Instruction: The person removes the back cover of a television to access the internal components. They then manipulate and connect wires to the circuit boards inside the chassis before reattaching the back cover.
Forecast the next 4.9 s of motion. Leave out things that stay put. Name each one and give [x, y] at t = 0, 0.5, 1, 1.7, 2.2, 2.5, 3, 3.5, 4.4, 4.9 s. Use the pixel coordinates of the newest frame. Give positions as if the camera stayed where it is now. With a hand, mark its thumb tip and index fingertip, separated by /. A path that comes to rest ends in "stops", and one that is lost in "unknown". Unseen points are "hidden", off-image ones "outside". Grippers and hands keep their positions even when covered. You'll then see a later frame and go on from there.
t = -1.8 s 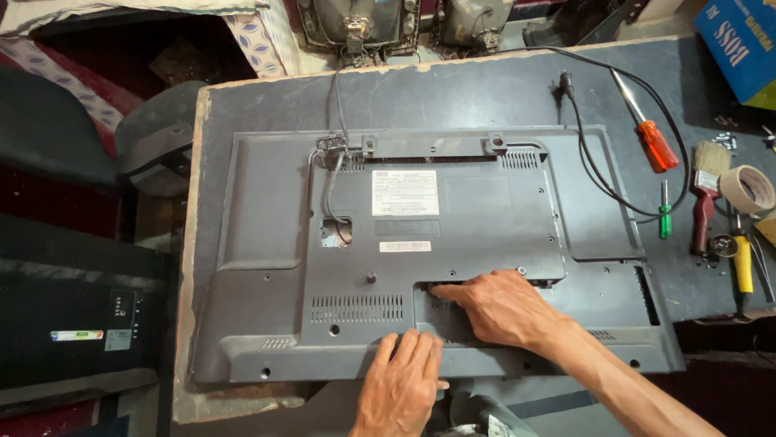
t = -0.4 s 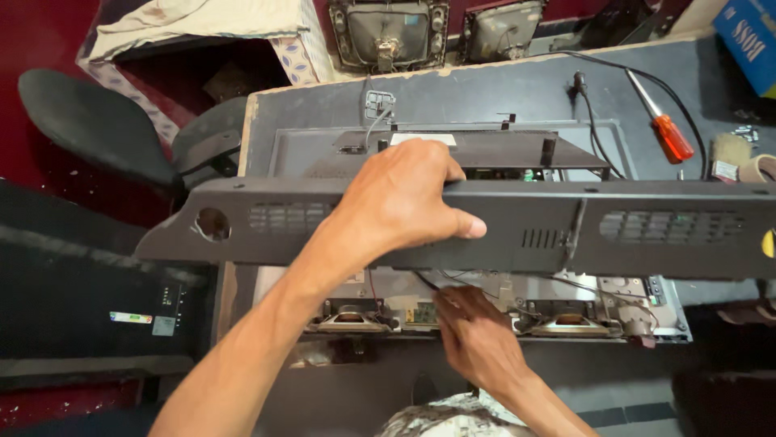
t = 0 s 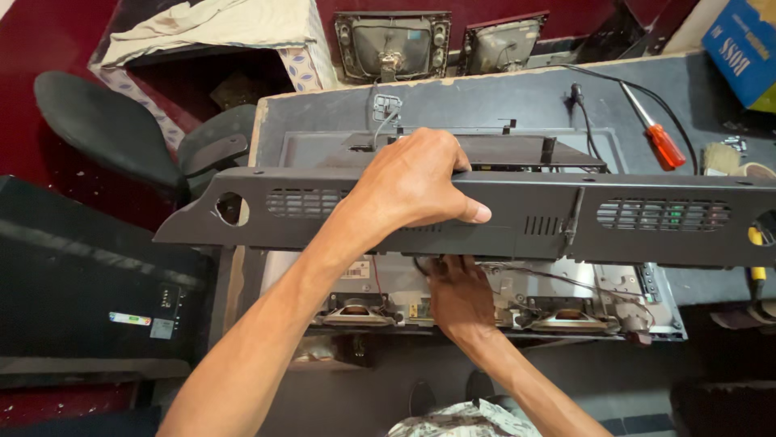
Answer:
dark grey television back cover: [467, 200] [460, 203] [461, 203] [459, 205] [464, 207] [462, 207] [467, 206] [466, 208] [469, 231] [481, 250]
left hand: [481, 219]/[456, 170] [471, 225]/[448, 177] [469, 228]/[443, 197] [472, 233]/[449, 197] [472, 235]/[451, 193] [470, 236]/[451, 195] [472, 236]/[452, 196] [472, 236]/[452, 197] [472, 279]/[458, 222] [480, 332]/[470, 289]
right hand: [433, 284]/[427, 260] [437, 284]/[435, 264] [437, 283]/[440, 262] [457, 287]/[454, 268] [460, 277]/[456, 264] [462, 277]/[449, 259] [437, 287]/[432, 265] [425, 287]/[434, 281] [476, 331]/[473, 307] [657, 373]/[680, 368]

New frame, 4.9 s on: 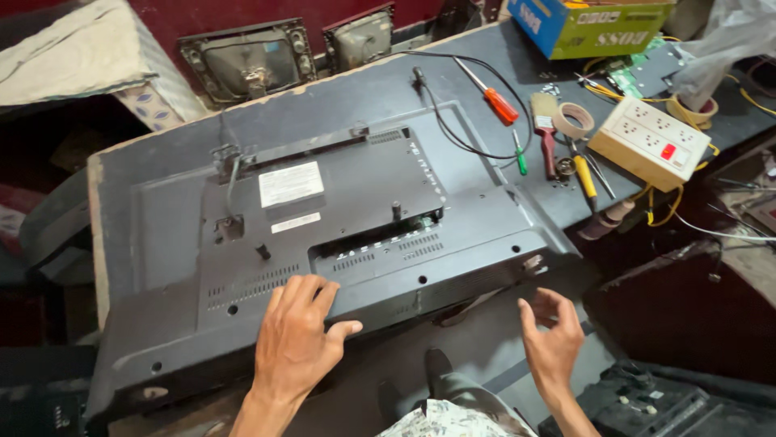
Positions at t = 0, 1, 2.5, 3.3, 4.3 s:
dark grey television back cover: [333, 249] [345, 239] [324, 232] [338, 234] [336, 237]
left hand: [353, 327]/[333, 290] [364, 339]/[350, 301] [290, 369]/[244, 323] [175, 403]/[163, 352] [194, 385]/[160, 347]
right hand: [524, 302]/[540, 291] [524, 288]/[532, 283] [525, 292]/[547, 284] [547, 254]/[545, 246] [542, 245]/[535, 239]

